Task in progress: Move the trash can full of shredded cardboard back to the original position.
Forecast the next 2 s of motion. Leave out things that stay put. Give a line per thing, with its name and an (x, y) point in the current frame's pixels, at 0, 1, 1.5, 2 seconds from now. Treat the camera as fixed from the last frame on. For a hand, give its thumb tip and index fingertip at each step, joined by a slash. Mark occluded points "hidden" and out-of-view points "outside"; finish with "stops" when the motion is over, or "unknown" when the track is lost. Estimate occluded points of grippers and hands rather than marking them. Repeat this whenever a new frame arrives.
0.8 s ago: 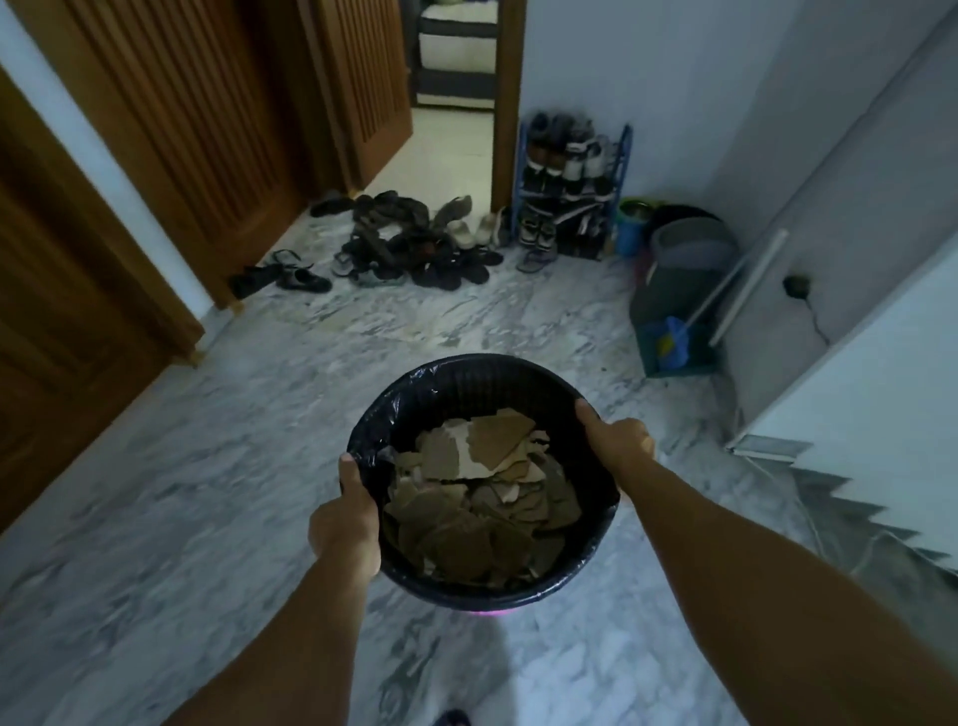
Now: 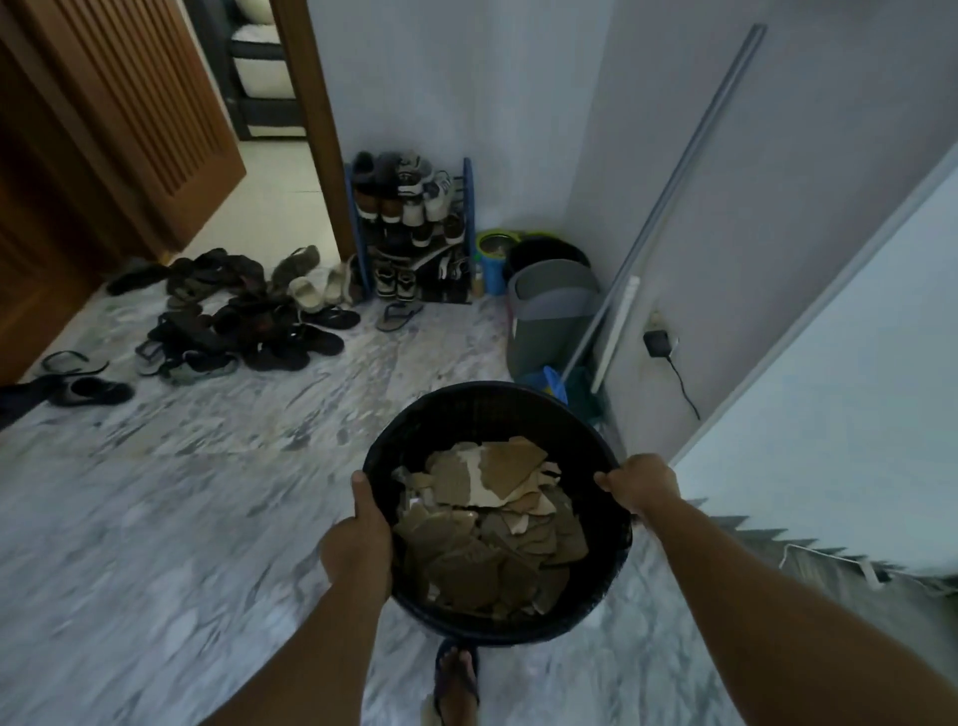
black-lined trash can of shredded cardboard: (497, 512) (583, 394) (582, 432) (582, 434)
left hand: (355, 472)/(388, 533) (520, 408)/(517, 406) (530, 444)/(525, 443) (530, 450)/(525, 446)
right hand: (595, 476)/(618, 491) (653, 400)/(654, 396) (640, 433)/(642, 433) (637, 438)/(641, 435)

